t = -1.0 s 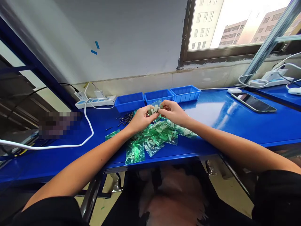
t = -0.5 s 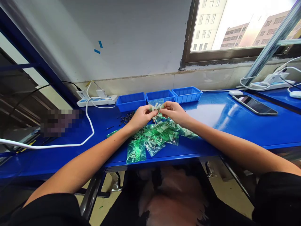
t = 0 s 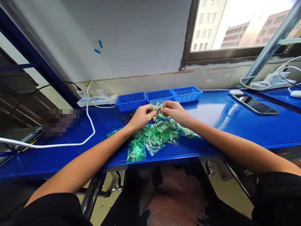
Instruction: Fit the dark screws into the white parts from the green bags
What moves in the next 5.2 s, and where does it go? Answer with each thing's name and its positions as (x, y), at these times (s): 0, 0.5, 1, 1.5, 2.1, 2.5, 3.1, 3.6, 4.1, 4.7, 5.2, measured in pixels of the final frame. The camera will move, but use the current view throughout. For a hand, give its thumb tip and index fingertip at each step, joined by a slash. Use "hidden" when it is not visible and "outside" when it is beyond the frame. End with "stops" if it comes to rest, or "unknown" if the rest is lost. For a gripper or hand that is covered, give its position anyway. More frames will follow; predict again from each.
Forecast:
left hand: (158, 112)/(159, 113) (159, 111)/(160, 113) (158, 112)/(157, 114) (152, 99)/(154, 107) (156, 108)/(155, 103) (158, 110)/(157, 111) (159, 113)/(157, 114) (159, 110)/(154, 109) (156, 107)/(156, 106) (155, 108)/(152, 105) (154, 111)/(155, 110)
right hand: (160, 111)/(162, 112) (159, 110)/(162, 111) (158, 111)/(163, 114) (161, 108)/(163, 110) (156, 107)/(159, 112) (159, 111)/(163, 114) (157, 108)/(158, 111) (157, 111)/(161, 110) (165, 110)/(164, 110) (166, 111)/(162, 105) (160, 110)/(162, 109)

